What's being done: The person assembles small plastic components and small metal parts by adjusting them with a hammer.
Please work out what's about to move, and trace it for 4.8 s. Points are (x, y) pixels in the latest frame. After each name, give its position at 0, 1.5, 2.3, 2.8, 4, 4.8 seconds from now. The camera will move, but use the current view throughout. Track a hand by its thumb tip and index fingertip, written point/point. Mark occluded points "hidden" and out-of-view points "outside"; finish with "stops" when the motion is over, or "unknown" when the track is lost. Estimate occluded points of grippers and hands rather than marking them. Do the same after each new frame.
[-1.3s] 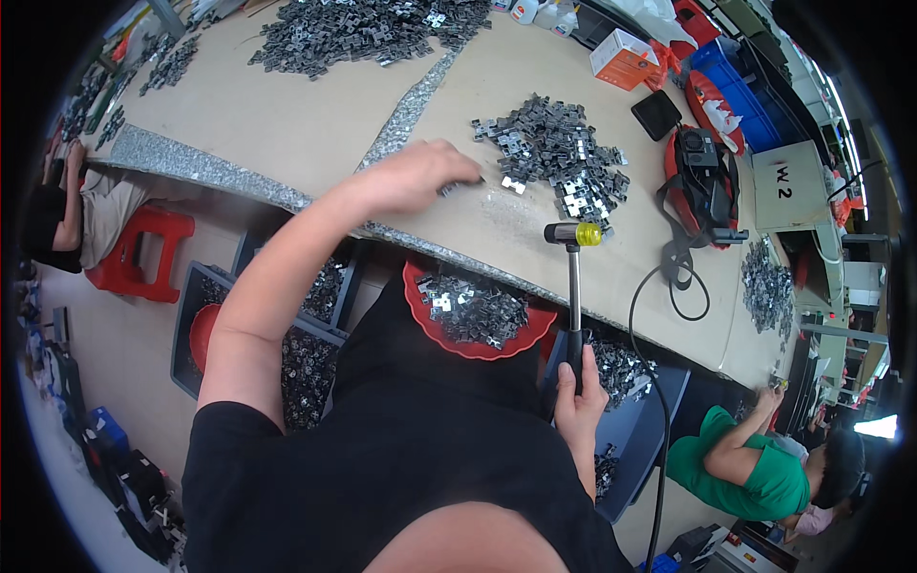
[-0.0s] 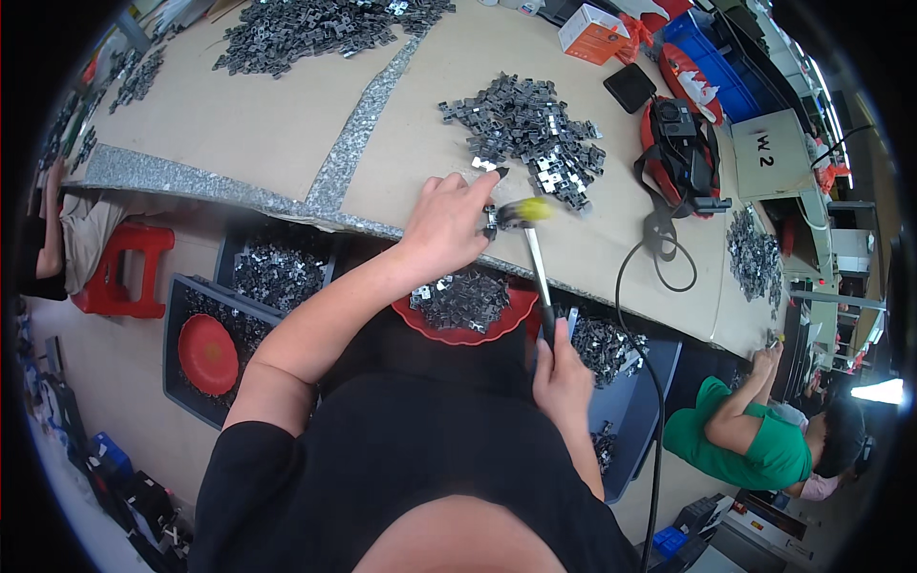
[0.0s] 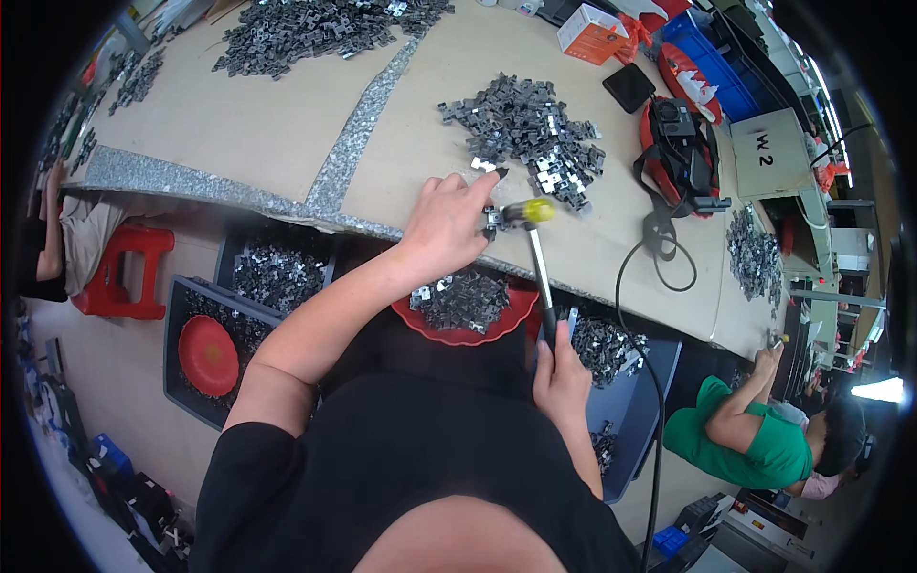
hammer with yellow tip: (540, 275) (561, 271) (548, 273) (560, 280) (559, 279) (567, 275)
small metal hinge piece: hidden (475, 173) (483, 209) (509, 227) hidden hidden
left hand: (476, 234)/(493, 179) (442, 177)/(451, 134) (455, 226)/(476, 190) (485, 249)/(495, 215) (486, 244)/(501, 198) (478, 213)/(485, 186)
right hand: (547, 350)/(559, 324) (556, 347)/(576, 321) (549, 349)/(565, 327) (556, 355)/(575, 333) stops

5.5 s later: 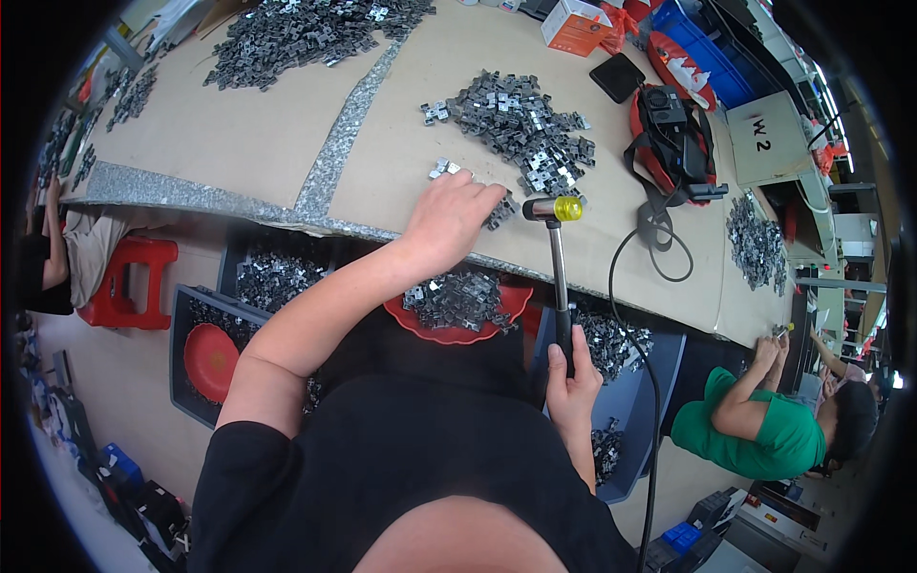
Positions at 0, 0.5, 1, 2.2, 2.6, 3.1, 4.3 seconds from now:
hammer with yellow tip: (559, 274) (539, 274) (536, 274) (539, 264) (603, 272) (595, 270) (608, 275)
small metal hinge piece: (443, 170) (443, 170) (443, 170) (485, 209) (489, 208) hidden hidden
small metal hinge piece: (436, 112) (436, 112) (436, 112) (436, 112) (436, 112) (436, 112) (498, 207)
left hand: (476, 213)/(498, 193) (479, 244)/(495, 197) (480, 243)/(494, 190) (471, 230)/(490, 175) (472, 230)/(490, 171) (450, 253)/(477, 213) (475, 231)/(494, 166)
right hand: (558, 350)/(574, 329) (550, 348)/(566, 323) (546, 353)/(560, 328) (547, 341)/(561, 316) (562, 345)/(583, 321) (573, 350)/(593, 328) (567, 347)/(587, 322)

